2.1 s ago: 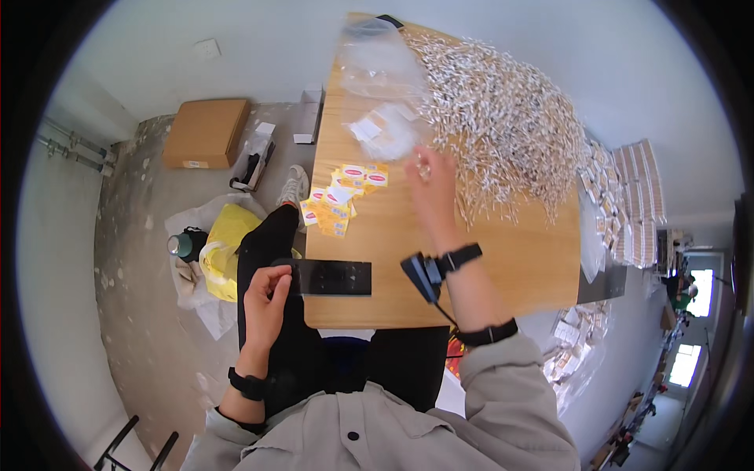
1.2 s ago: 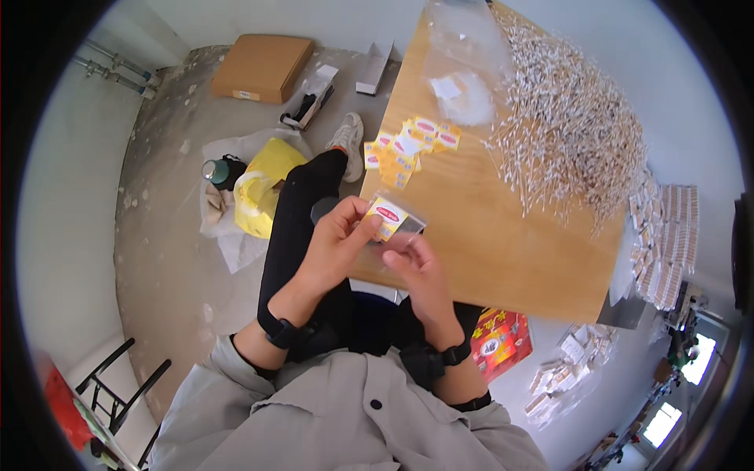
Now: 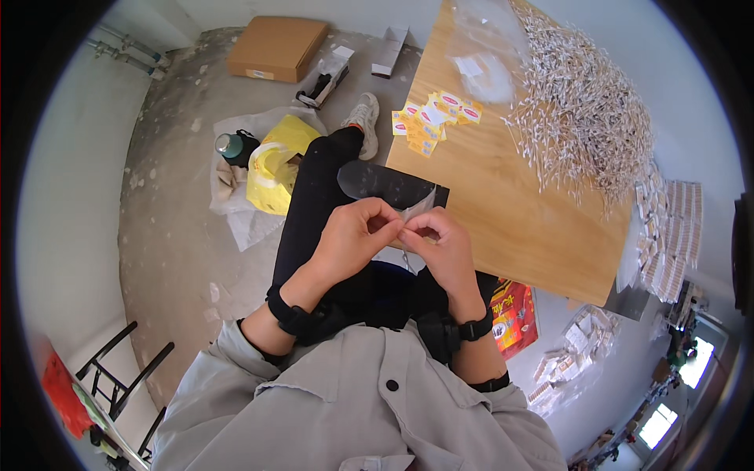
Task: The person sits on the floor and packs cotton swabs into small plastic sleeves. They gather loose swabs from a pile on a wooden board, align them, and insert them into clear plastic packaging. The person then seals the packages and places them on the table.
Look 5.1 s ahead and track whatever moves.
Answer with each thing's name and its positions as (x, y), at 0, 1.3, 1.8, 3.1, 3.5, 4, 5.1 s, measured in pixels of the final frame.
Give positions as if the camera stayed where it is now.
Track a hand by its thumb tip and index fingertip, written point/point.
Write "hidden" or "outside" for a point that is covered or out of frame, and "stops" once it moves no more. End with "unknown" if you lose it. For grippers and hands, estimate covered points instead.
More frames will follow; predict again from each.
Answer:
small clear plastic sleeve: (412, 212) (399, 222) (386, 224) (330, 176) (361, 178) (371, 180) (378, 182)
yellow paper label: hidden (399, 222) (404, 232) (428, 225) (442, 194) (466, 133) (466, 133)
bunch of cotton swabs: hidden hidden hidden hidden hidden (535, 150) (520, 167)
left hand: (398, 226)/(393, 226) (394, 220)/(393, 208) (376, 225)/(377, 200) (335, 199)/(350, 155) (383, 212)/(407, 171) (405, 234)/(422, 202) (478, 182)/(502, 166)
right hand: (402, 232)/(408, 231) (415, 226)/(414, 222) (404, 227)/(404, 218) (424, 221)/(425, 211) (439, 189)/(438, 182) (514, 145)/(536, 137) (545, 184)/(550, 177)

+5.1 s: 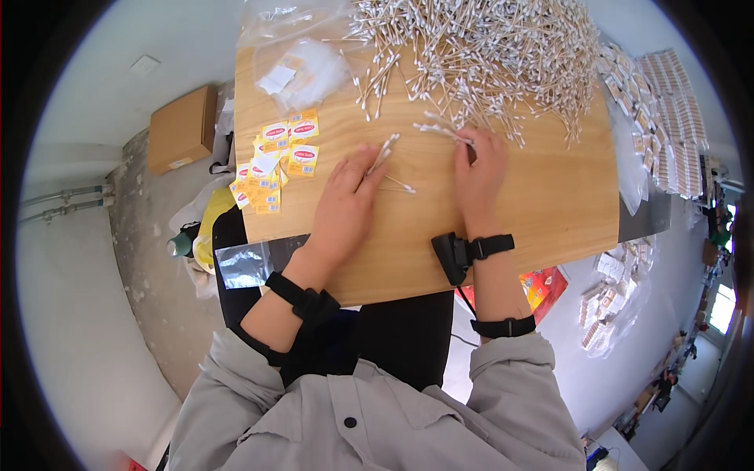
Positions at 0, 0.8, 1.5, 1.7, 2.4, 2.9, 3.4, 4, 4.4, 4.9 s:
bunch of cotton swabs: (412, 144) (385, 176) (382, 197) (394, 201) (389, 210) (382, 217) (378, 227) (382, 225) (382, 221) (376, 225)
left hand: (368, 192)/(384, 159) (371, 193)/(366, 155) (388, 252)/(398, 206) (398, 246)/(383, 179) (380, 224)/(395, 195) (396, 258)/(385, 194) (382, 274)/(375, 215) (385, 275)/(375, 210) (383, 279)/(373, 215) (371, 293)/(367, 234)
right hand: (461, 144)/(463, 133) (411, 191)/(413, 183) (412, 179)/(403, 170) (428, 197)/(422, 181) (427, 200)/(432, 192) (402, 225)/(405, 221) (397, 225)/(401, 214) (403, 219)/(408, 210) (403, 227)/(411, 216) (396, 246)/(403, 242)

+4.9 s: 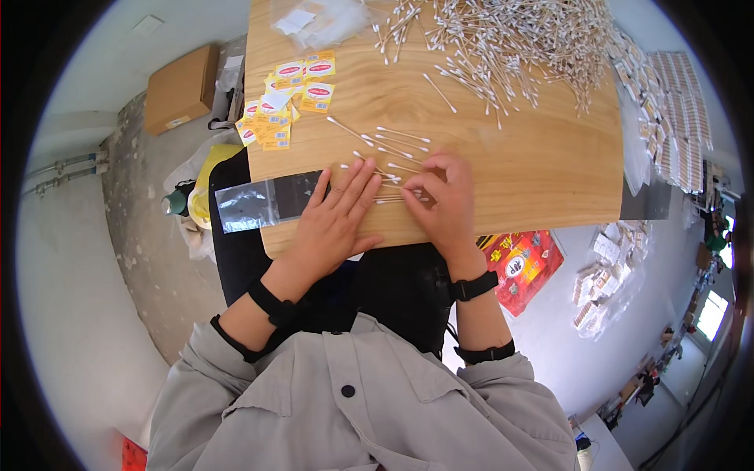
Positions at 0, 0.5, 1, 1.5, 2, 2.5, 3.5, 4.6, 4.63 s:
bunch of cotton swabs: (388, 168) (393, 166) (392, 167) (393, 165) (404, 167) (396, 163) (394, 159) (405, 155) (406, 155)
left hand: (377, 240)/(378, 176) (385, 230)/(389, 169) (387, 225)/(383, 167) (385, 226)/(384, 171) (415, 196)/(402, 135) (402, 232)/(391, 159) (383, 178)/(368, 114) (398, 152)/(406, 116) (397, 162)/(406, 119)
right hand: (408, 190)/(415, 186) (412, 185)/(419, 179) (404, 187)/(414, 180) (409, 186)/(409, 179) (462, 178)/(463, 163) (426, 188)/(430, 181) (461, 166)/(465, 151) (475, 164)/(467, 147) (474, 162)/(465, 145)

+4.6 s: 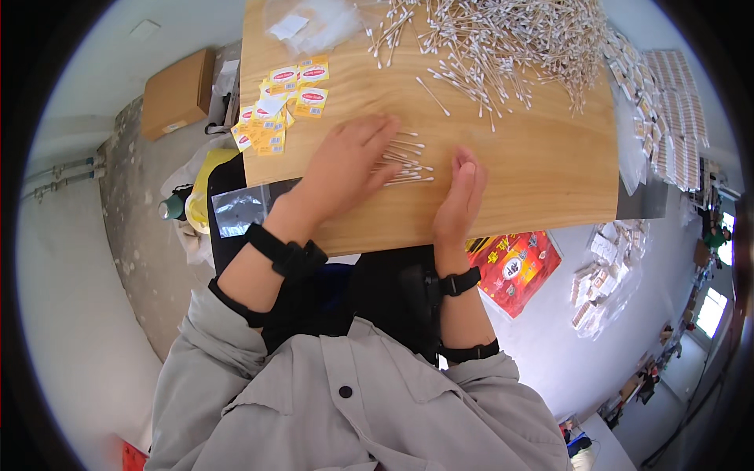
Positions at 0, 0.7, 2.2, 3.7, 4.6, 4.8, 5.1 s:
bunch of cotton swabs: (398, 159) (386, 166) (382, 165) (360, 182) (316, 193) stops
left hand: (389, 167)/(398, 124) (395, 206)/(373, 138) (397, 211)/(374, 148) (383, 228)/(348, 160) (342, 223)/(305, 173) (349, 233)/(302, 175) (346, 235)/(302, 177)
right hand: (466, 165)/(457, 148) (445, 155)/(428, 131) (437, 153)/(422, 128) (432, 116)/(438, 106) (336, 165)/(330, 148) (345, 157)/(350, 133) (327, 159)/(324, 131)

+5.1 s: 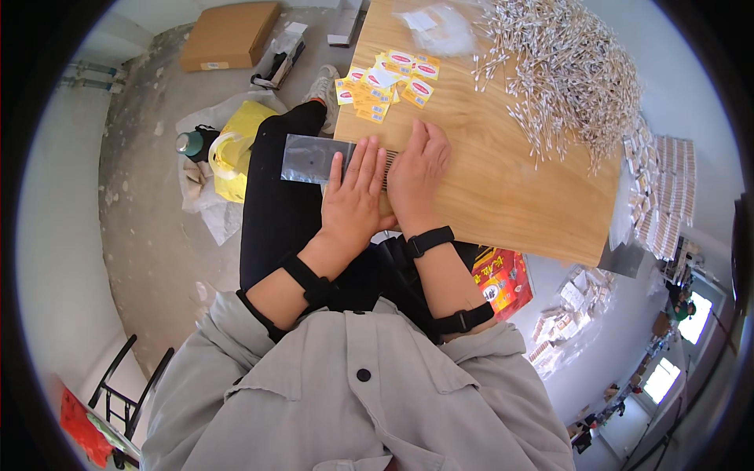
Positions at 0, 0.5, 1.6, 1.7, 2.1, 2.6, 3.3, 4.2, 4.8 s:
yellow paper label: (417, 92) (417, 92) (417, 92) (417, 92) (417, 92) (417, 92) (417, 92) (418, 133) (377, 157)
bunch of cotton swabs: (385, 170) (381, 168) (364, 166) (358, 164) (357, 162) (344, 161) stops
left hand: (397, 216)/(380, 151) (350, 172)/(343, 154) (345, 154)/(334, 153) (345, 155)/(333, 154) (307, 137)/(294, 132) (323, 147)/(323, 147) stops
right hand: (407, 144)/(418, 120) (407, 144)/(414, 118) (382, 136)/(392, 114) (377, 136)/(387, 112) (378, 134)/(386, 110) (382, 139)/(390, 113) (394, 135)/(417, 117) (419, 137)/(427, 129) (388, 155)/(391, 152)

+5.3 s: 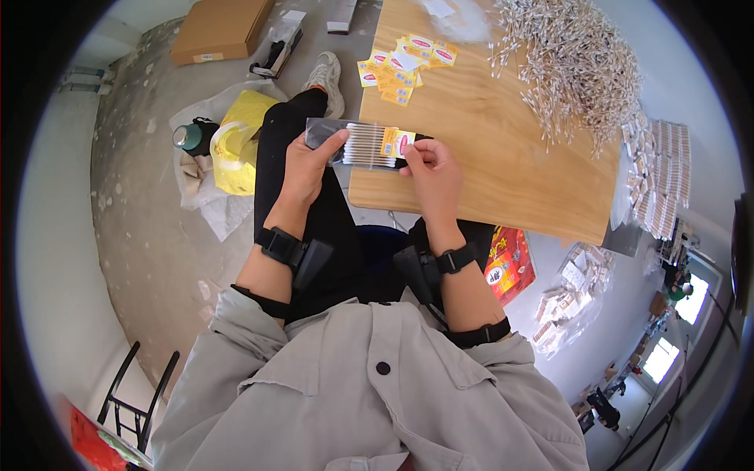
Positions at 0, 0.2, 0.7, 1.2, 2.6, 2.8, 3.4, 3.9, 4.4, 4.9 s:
yellow paper label: (398, 144) (392, 147) (382, 153) (371, 146) (363, 145) stops
bunch of cotton swabs: hidden hidden hidden hidden (525, 112) (504, 114) (476, 137) (467, 139) (470, 145) (469, 145)
right hand: (407, 147)/(411, 149) (397, 151)/(405, 152) (385, 158)/(394, 158) (392, 141)/(401, 138) (524, 123)/(536, 120) (506, 130)/(515, 127) (497, 131)/(509, 124) (478, 120)/(479, 116) (491, 158)/(496, 152) (479, 129)/(480, 123)

